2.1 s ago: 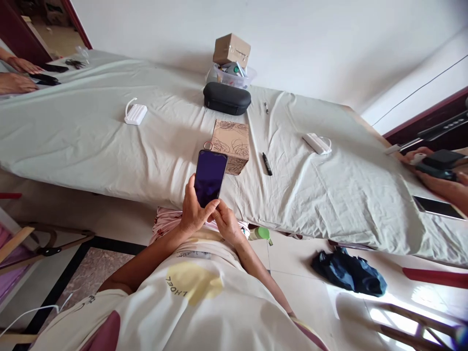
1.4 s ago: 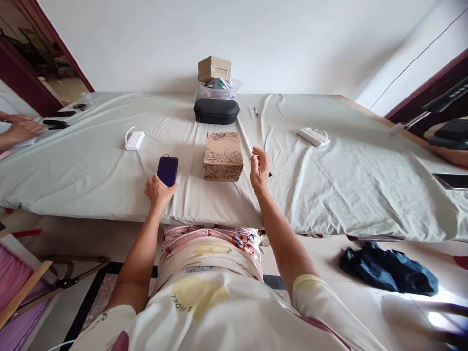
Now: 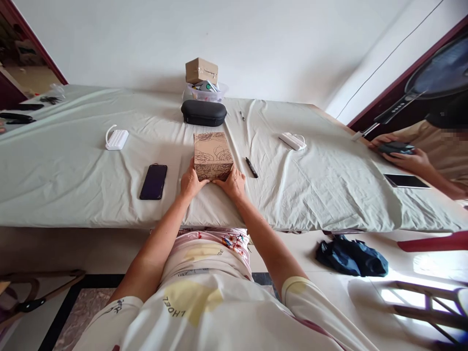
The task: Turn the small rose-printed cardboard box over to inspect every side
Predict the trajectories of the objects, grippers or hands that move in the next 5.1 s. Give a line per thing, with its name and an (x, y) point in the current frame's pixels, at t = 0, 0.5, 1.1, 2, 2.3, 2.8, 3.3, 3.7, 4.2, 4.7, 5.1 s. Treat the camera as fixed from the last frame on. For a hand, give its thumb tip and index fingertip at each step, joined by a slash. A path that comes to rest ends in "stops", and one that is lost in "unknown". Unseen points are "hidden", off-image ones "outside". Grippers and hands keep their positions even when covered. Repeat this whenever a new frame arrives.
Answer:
left hand: (209, 178)/(194, 158) (202, 176)/(190, 162) (197, 167)/(182, 153) (194, 168)/(197, 161) (195, 167)/(187, 156) (193, 176)/(189, 169) (208, 171)/(184, 162) (196, 167)/(182, 160) (189, 167)/(187, 168) (190, 174)/(188, 171) (189, 169)/(186, 164)
right hand: (214, 177)/(230, 161) (217, 177)/(227, 158) (209, 184)/(206, 172) (232, 167)/(234, 155) (236, 166)/(237, 160) (232, 173)/(234, 166) (215, 171)/(238, 156) (233, 167)/(244, 154) (232, 168)/(235, 164) (230, 176)/(231, 169) (230, 171)/(234, 163)

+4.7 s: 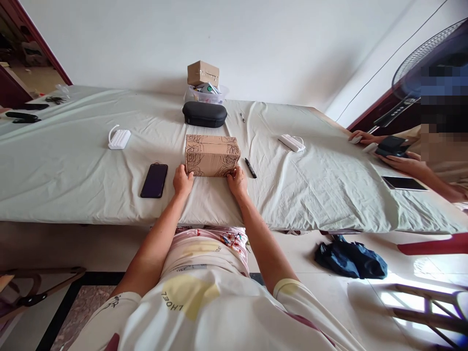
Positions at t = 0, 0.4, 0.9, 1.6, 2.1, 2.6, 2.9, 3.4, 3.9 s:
left hand: (190, 173)/(188, 171) (189, 168)/(186, 164) (190, 167)/(190, 163) (206, 175)/(211, 167) (193, 169)/(189, 159) (190, 168)/(184, 165) (191, 167)/(182, 160) (190, 167)/(185, 160) (208, 172)/(190, 158)
right hand: (229, 176)/(231, 169) (230, 172)/(233, 163) (239, 167)/(238, 164) (217, 176)/(210, 166) (234, 167)/(234, 163) (225, 176)/(227, 174) (229, 171)/(232, 165) (234, 167)/(236, 163) (215, 171)/(232, 158)

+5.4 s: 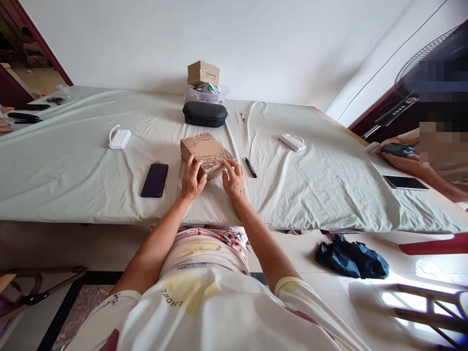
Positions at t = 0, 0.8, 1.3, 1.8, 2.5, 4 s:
left hand: (206, 173)/(201, 161) (203, 172)/(195, 159) (201, 178)/(197, 168) (196, 177)/(196, 173) (198, 176)/(196, 178) (203, 172)/(203, 166)
right hand: (224, 171)/(221, 160) (230, 169)/(229, 166) (231, 166)/(232, 160) (218, 180)/(220, 180) (222, 172)/(222, 172) (219, 173)/(216, 163)

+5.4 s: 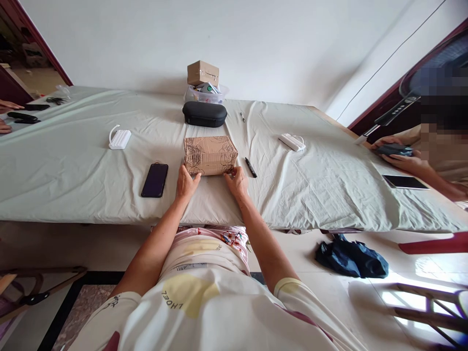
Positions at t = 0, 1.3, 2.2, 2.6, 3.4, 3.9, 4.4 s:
left hand: (197, 173)/(185, 163) (184, 165)/(183, 163) (189, 167)/(184, 163) (188, 167)/(187, 163) (208, 176)/(213, 167) (205, 176)/(211, 167) (211, 178)/(204, 161)
right hand: (225, 174)/(230, 171) (239, 166)/(237, 167) (232, 172)/(233, 168) (237, 167)/(237, 164) (223, 172)/(218, 167) (231, 169)/(229, 163) (217, 179)/(212, 170)

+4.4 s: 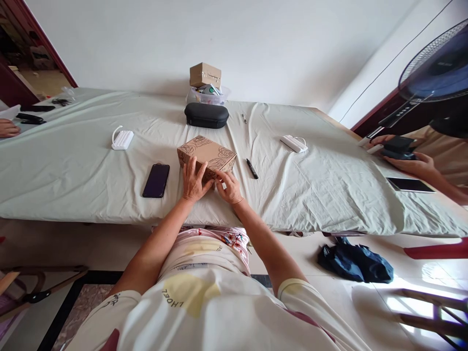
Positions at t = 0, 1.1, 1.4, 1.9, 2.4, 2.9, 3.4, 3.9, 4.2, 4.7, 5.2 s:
small rose-printed cardboard box: (207, 158) (213, 159) (213, 158) (213, 157) (207, 152) (209, 154) (217, 157) stops
left hand: (212, 179)/(205, 162) (197, 171)/(197, 159) (196, 173)/(195, 159) (195, 176)/(195, 178) (184, 168)/(187, 166) (191, 169)/(192, 163) (207, 173)/(205, 160) (208, 173)/(206, 161) (208, 173)/(207, 161) (206, 175)/(206, 161) (208, 178)/(205, 165)
right hand: (218, 180)/(214, 171) (232, 169)/(231, 172) (227, 174)/(229, 175) (225, 179)/(226, 179) (222, 174)/(225, 168) (234, 174)/(229, 171) (231, 179)/(225, 179) (212, 177)/(209, 164) (217, 174)/(214, 162) (230, 172)/(228, 159) (232, 172)/(230, 158)

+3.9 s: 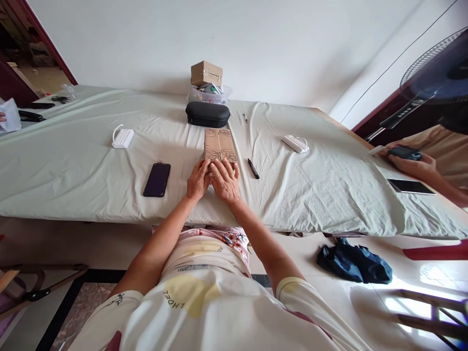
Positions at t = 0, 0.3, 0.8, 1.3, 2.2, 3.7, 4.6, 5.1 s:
left hand: (210, 173)/(208, 160) (209, 173)/(209, 160) (208, 175)/(207, 161) (209, 177)/(206, 165) (201, 171)/(204, 163) (203, 173)/(206, 161) (202, 173)/(198, 167) (202, 171)/(197, 160)
right hand: (213, 177)/(210, 164) (218, 174)/(215, 162) (232, 172)/(230, 159) (233, 172)/(231, 158) (243, 169)/(237, 168) (235, 170)/(232, 164) stops

